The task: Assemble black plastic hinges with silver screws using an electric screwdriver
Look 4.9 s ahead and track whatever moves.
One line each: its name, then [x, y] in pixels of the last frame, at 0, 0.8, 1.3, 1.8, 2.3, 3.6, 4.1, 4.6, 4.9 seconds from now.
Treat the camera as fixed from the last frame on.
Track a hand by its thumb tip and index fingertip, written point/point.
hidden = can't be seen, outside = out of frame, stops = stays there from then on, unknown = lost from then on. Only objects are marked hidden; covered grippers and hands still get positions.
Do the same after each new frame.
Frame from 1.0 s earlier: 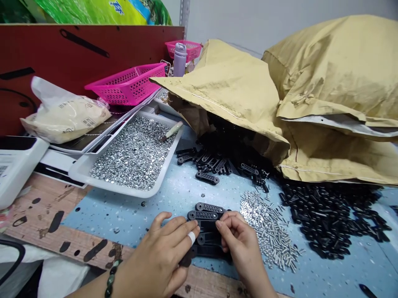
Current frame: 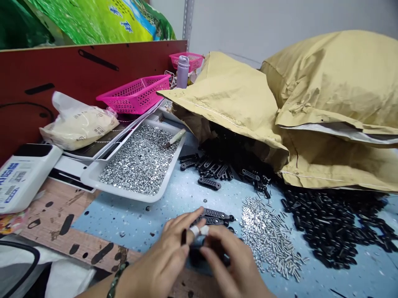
bunch of black plastic hinges: [208, 236] [208, 236] [208, 236] [208, 236] [208, 236] [223, 250] [214, 296] [204, 258] [210, 249]
left hand: [181, 240]/[201, 214] [182, 244]/[202, 224] [195, 249]/[208, 229] [199, 233]/[209, 217] [203, 234]/[212, 215] [213, 251]/[225, 216] [213, 250]/[219, 274] [186, 230]/[184, 214] [192, 216]/[196, 204]
right hand: [210, 244]/[201, 234] [207, 214]/[206, 219] [205, 244]/[194, 244] [216, 207]/[213, 209] [216, 208]/[215, 212] [228, 275]/[223, 244] [229, 229]/[216, 233] [218, 213]/[214, 217] [252, 238]/[243, 227]

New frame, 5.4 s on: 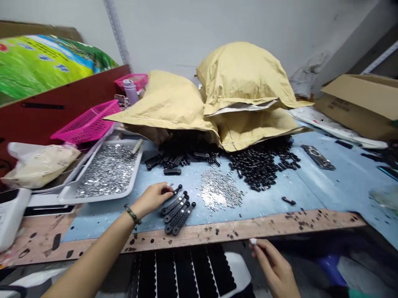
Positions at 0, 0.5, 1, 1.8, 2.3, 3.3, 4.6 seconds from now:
strip of black adhesive pads: hidden hidden [236, 261] [208, 242] [175, 224] [176, 223] [166, 232]
left hand: [173, 191]/[173, 193] [220, 271]/[230, 261] [226, 274]/[239, 275] [211, 249]/[223, 237] [171, 255]/[177, 233] [177, 255]/[180, 233] [161, 245]/[176, 226]
right hand: [254, 249]/[250, 243] [231, 259]/[234, 247] [236, 236]/[238, 243] [221, 246]/[219, 225] [186, 214]/[192, 221] [183, 213]/[191, 221] [169, 234]/[168, 228]

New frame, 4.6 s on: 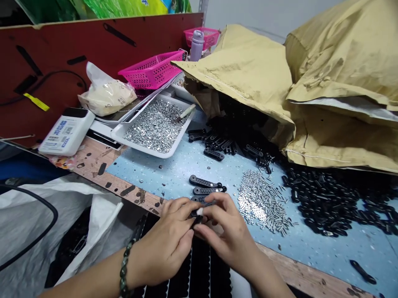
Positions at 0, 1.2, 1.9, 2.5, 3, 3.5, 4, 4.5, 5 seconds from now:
strip of black adhesive pads: [198, 219] [199, 211] [200, 202] [207, 206] hidden hidden hidden hidden hidden
strip of black adhesive pads: hidden hidden hidden hidden outside outside [256, 289] [206, 193] [205, 191]
left hand: [188, 230]/[209, 218] [193, 236]/[201, 218] [189, 219]/[200, 209] [190, 215]/[204, 204] outside/[244, 296] outside/[247, 297] [245, 290]/outside [194, 206]/[203, 195] [191, 204]/[203, 194]
right hand: [202, 225]/[202, 219] [209, 205]/[220, 204] [206, 196]/[205, 198] [223, 210]/[218, 202] outside outside outside/[276, 278] [216, 186]/[212, 188] [215, 185]/[210, 188]

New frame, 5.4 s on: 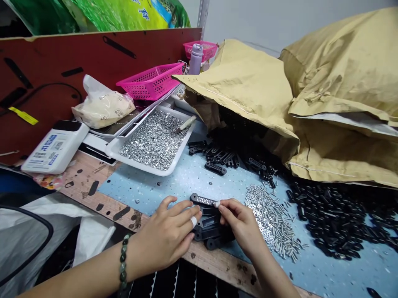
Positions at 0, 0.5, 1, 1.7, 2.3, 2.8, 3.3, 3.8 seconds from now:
bunch of black plastic hinges: [210, 223] [210, 223] [210, 223] [210, 223] [210, 223] [214, 224] [210, 233] [195, 263]
strip of black adhesive pads: [208, 213] [207, 212] [204, 201] [202, 199] [203, 199] hidden hidden hidden
left hand: [193, 229]/[206, 217] [198, 228]/[208, 215] [185, 213]/[201, 203] [183, 217]/[200, 204] [187, 215]/[202, 202] [192, 220]/[202, 213] [196, 234]/[199, 226] [212, 271]/[204, 288]
right hand: [219, 204]/[215, 208] [219, 207]/[225, 199] [213, 194]/[212, 197] [207, 192]/[207, 197] [206, 194]/[207, 198] [236, 210]/[235, 209] [228, 231]/[220, 225] [216, 263]/[194, 259]

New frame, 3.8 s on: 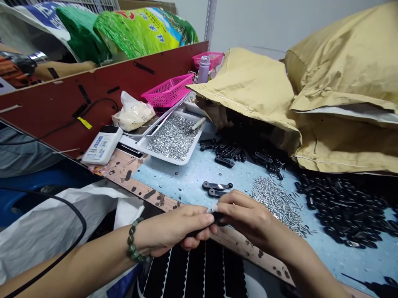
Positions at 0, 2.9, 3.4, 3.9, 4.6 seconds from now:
black plastic hinge: hidden hidden [255, 206] [251, 214] [245, 226]
small black plastic link: hidden hidden [310, 182] [291, 177] [260, 229]

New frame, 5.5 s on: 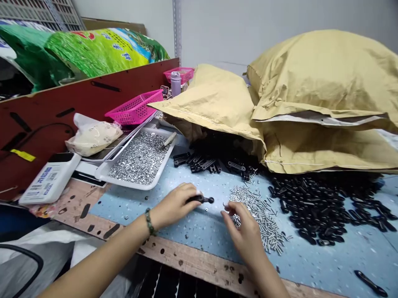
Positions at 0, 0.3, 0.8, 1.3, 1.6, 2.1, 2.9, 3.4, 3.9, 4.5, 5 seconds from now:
black plastic hinge: [198, 199] [207, 209] [207, 207] [203, 216] stops
black plastic hinge: [236, 166] [236, 166] [236, 166] [237, 166] [229, 171] [218, 183] [218, 187] [209, 184] [219, 204] [218, 209] [218, 209]
black plastic hinge: hidden hidden hidden hidden hidden [244, 177] [244, 177] [244, 177] [244, 177] [229, 179] [227, 185]
small black plastic link: [209, 200] [212, 215] [210, 217] [209, 220] [211, 225] stops
small black plastic link: hidden hidden hidden hidden hidden [265, 191] [226, 190] [218, 184] [220, 210] [216, 219] [216, 219]
left hand: [200, 201]/[203, 200] [206, 209]/[211, 209] [206, 206]/[210, 208] [201, 214]/[211, 212] [214, 192]/[216, 183] [221, 184]/[217, 190] [223, 193]/[216, 194] [211, 187]/[210, 188] [216, 206]/[223, 209] [242, 176]/[239, 180] [238, 186]/[233, 191]
right hand: [223, 211]/[222, 208] [218, 218]/[211, 214] [216, 215]/[212, 212] [240, 180]/[238, 173] [229, 180]/[226, 175] [268, 188]/[263, 189] [233, 192]/[222, 191] [223, 212]/[225, 213] [226, 217]/[220, 216] [255, 196]/[253, 187] [268, 194]/[266, 190]

